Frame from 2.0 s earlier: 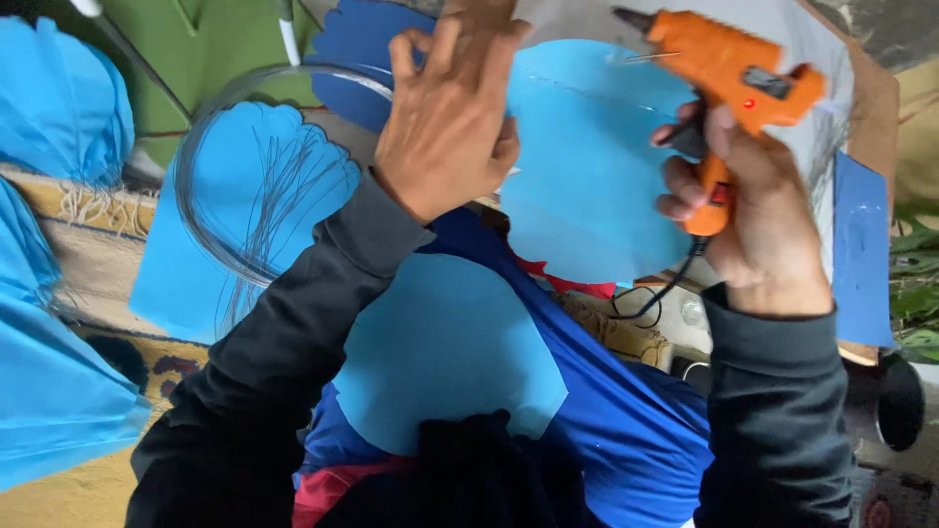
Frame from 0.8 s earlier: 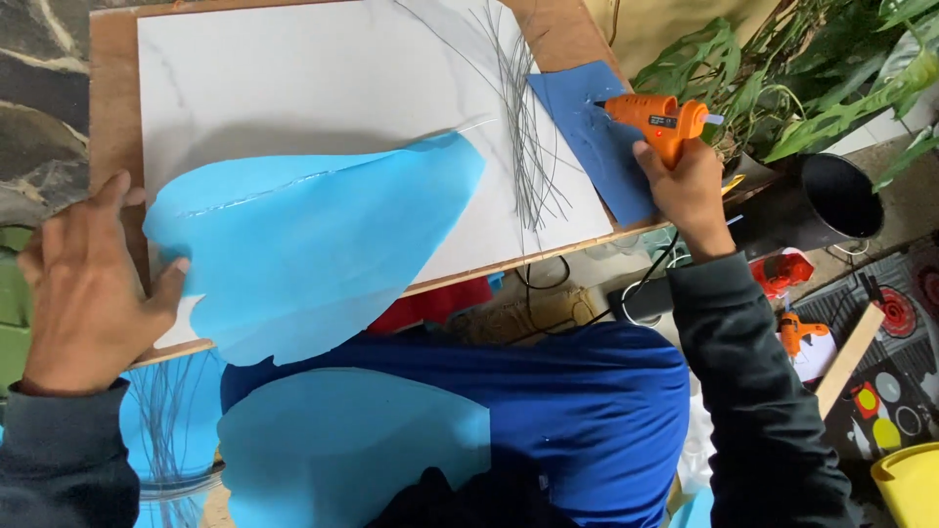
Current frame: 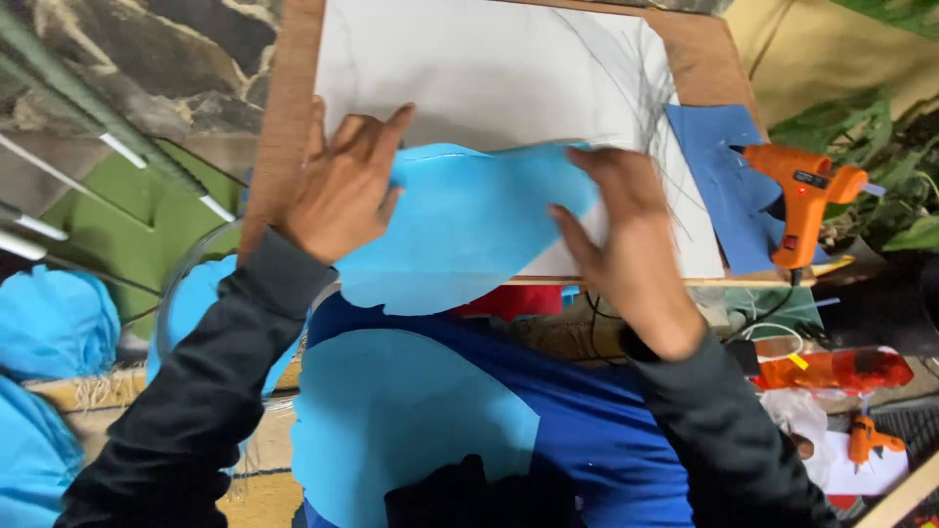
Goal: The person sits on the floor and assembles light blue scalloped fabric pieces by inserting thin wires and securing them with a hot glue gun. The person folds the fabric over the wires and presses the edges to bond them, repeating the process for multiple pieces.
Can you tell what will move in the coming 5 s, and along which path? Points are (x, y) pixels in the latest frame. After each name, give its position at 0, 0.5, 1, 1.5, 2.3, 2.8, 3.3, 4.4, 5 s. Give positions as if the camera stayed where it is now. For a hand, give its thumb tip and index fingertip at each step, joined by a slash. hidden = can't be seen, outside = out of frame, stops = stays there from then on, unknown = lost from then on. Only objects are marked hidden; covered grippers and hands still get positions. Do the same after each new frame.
light blue scalloped fabric piece: (455, 220) (440, 209) (452, 202) (476, 206) (474, 204) (480, 206) (473, 207) (488, 206) (496, 203)
left hand: (391, 186)/(405, 104) (389, 161)/(400, 149) (384, 165)/(393, 162) (468, 191)/(447, 151) (454, 196)/(435, 150) (463, 182)/(440, 144) (443, 196)/(433, 151) (413, 181)/(399, 144) (415, 187)/(396, 138)
right hand: (558, 214)/(573, 152) (534, 163)/(508, 130) (531, 162)/(494, 135) (525, 170)/(492, 149) (509, 186)/(468, 139) (494, 187)/(461, 151) (469, 181)/(433, 151) (477, 183)/(447, 150) (480, 180)/(451, 145)

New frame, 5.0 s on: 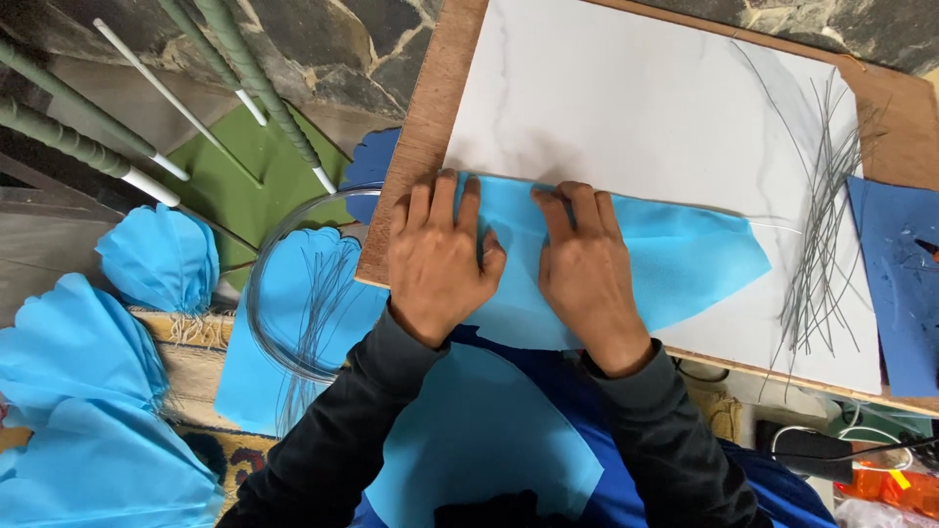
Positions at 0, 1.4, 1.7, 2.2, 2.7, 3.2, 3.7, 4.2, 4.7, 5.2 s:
light blue scalloped fabric piece: (580, 260) (566, 261) (566, 263) (564, 266) (554, 265) (551, 262) (560, 258) (558, 260) stops
left hand: (490, 234)/(474, 182) (508, 236)/(512, 193) (508, 234)/(523, 195) (507, 241)/(527, 201) (519, 242)/(532, 200) (510, 239)/(520, 197) (416, 202)/(408, 165) (514, 222)/(523, 188) (507, 224)/(519, 189) (506, 229)/(522, 181)
right hand: (563, 233)/(535, 193) (618, 223)/(584, 183) (583, 236)/(544, 196) (579, 243)/(551, 203) (576, 243)/(548, 201) (578, 239)/(557, 198) (597, 241)/(574, 200) (588, 240)/(568, 198) (584, 233)/(565, 192) (582, 237)/(560, 192)

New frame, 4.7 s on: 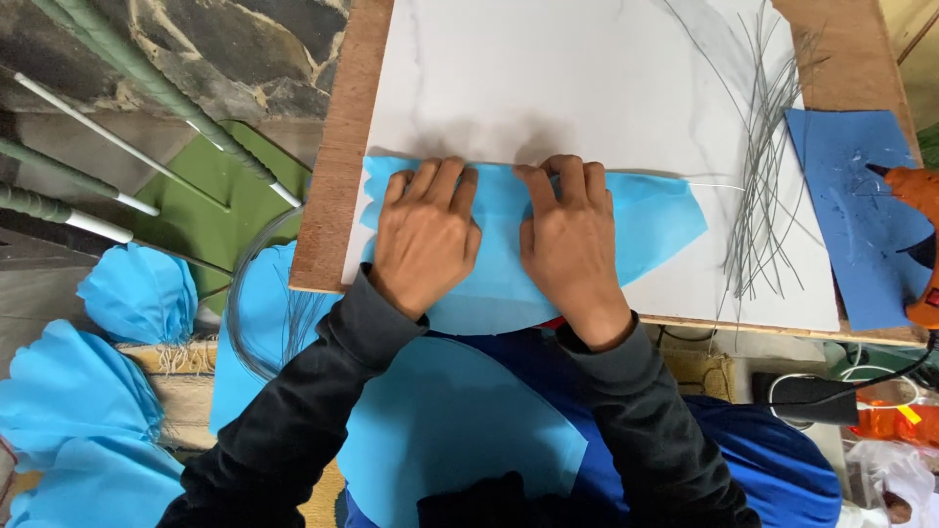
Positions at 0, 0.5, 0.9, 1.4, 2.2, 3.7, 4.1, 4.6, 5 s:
left hand: (465, 211)/(472, 174) (465, 216)/(475, 167) (464, 216)/(468, 172) (452, 212)/(452, 177) (439, 213)/(426, 174) (408, 207)/(394, 176) (415, 209)/(422, 168) (464, 214)/(484, 176) (490, 216)/(491, 178)

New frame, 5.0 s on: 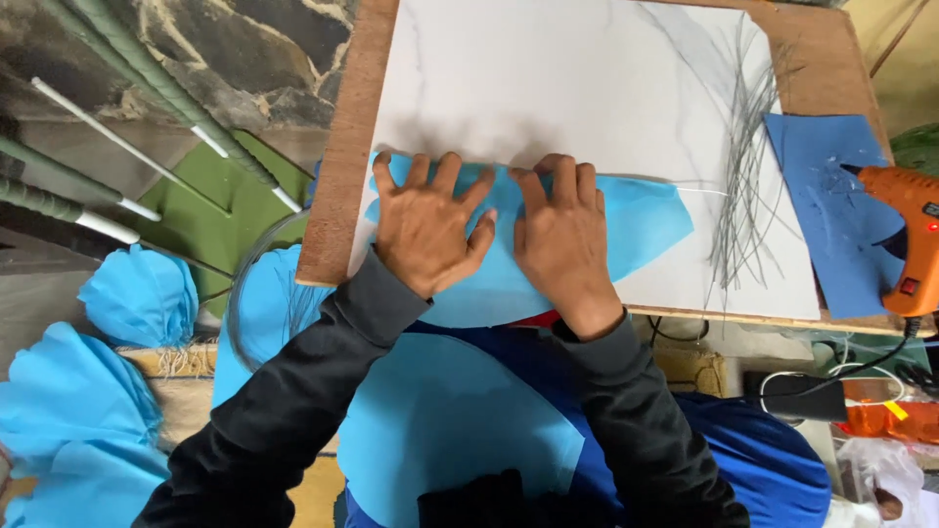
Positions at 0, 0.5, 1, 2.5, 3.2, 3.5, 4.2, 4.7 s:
light blue scalloped fabric piece: (514, 239) (480, 223) (482, 214) (559, 165) (549, 232) (552, 233) (554, 226) (541, 280)
left hand: (487, 212)/(487, 174) (458, 195)/(476, 157) (504, 210)/(513, 176) (433, 262)/(442, 219) (482, 303)/(471, 263) (482, 306)/(454, 254) (488, 304)/(457, 241) (326, 319)/(308, 286)
right hand: (529, 213)/(512, 176) (633, 231)/(614, 171) (614, 272)/(592, 233) (640, 316)/(608, 288) (532, 311)/(537, 283) (551, 319)/(562, 293) (605, 311)/(618, 287) (596, 398)/(603, 378)

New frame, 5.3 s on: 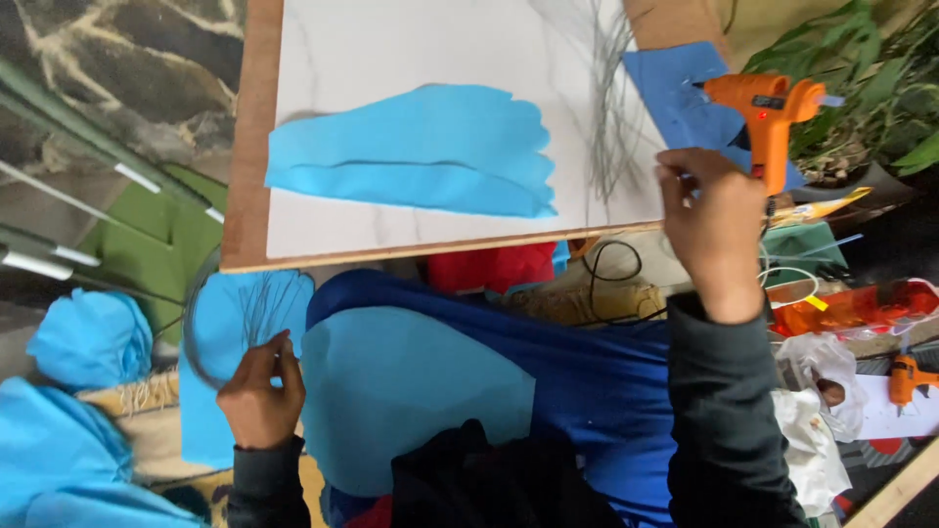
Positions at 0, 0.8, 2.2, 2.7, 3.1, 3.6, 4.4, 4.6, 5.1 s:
single thin metal wire: (643, 125) (579, 125) (448, 324) (456, 284) (462, 280) (446, 290) (461, 302) (455, 303) (460, 297)
left hand: (285, 350)/(284, 337) (348, 371)/(350, 354) (431, 319)/(468, 311) (469, 322)/(510, 284) (481, 320)/(524, 286) (451, 295)/(496, 265) (423, 248)/(469, 228) (426, 224)/(473, 219) (421, 183)/(467, 171)
right hand: (669, 177)/(666, 159) (624, 153)/(633, 150) (531, 428)/(532, 404) (537, 424)/(535, 404) (535, 418)/(532, 399) (531, 415)/(530, 398) (526, 421)/(523, 406) (522, 423)/(519, 408) (523, 416)/(521, 401)

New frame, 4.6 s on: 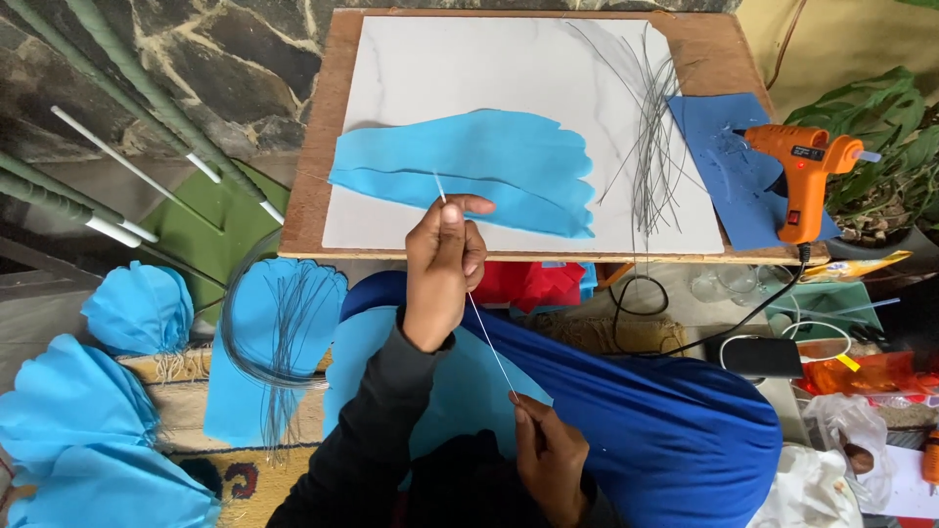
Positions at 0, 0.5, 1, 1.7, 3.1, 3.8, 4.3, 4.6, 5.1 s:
single thin metal wire: (467, 286) (471, 279) (494, 236) (492, 253) (511, 254) (511, 229) (515, 230) (529, 232) (449, 297)
left hand: (449, 206)/(488, 209) (449, 171)/(487, 169) (500, 254)/(500, 245) (490, 238)/(481, 202) (514, 277)/(516, 260) (528, 292)/(528, 274) (531, 289)/(531, 274) (530, 287)/(533, 270) (432, 301)/(448, 295)
right hand: (517, 411)/(515, 396) (518, 402)/(517, 389) (525, 374)/(524, 359) (531, 377)/(532, 351) (536, 368)/(540, 341) (540, 355)/(529, 339) (542, 361)/(528, 347) (538, 365)/(526, 349) (531, 303)/(518, 285)

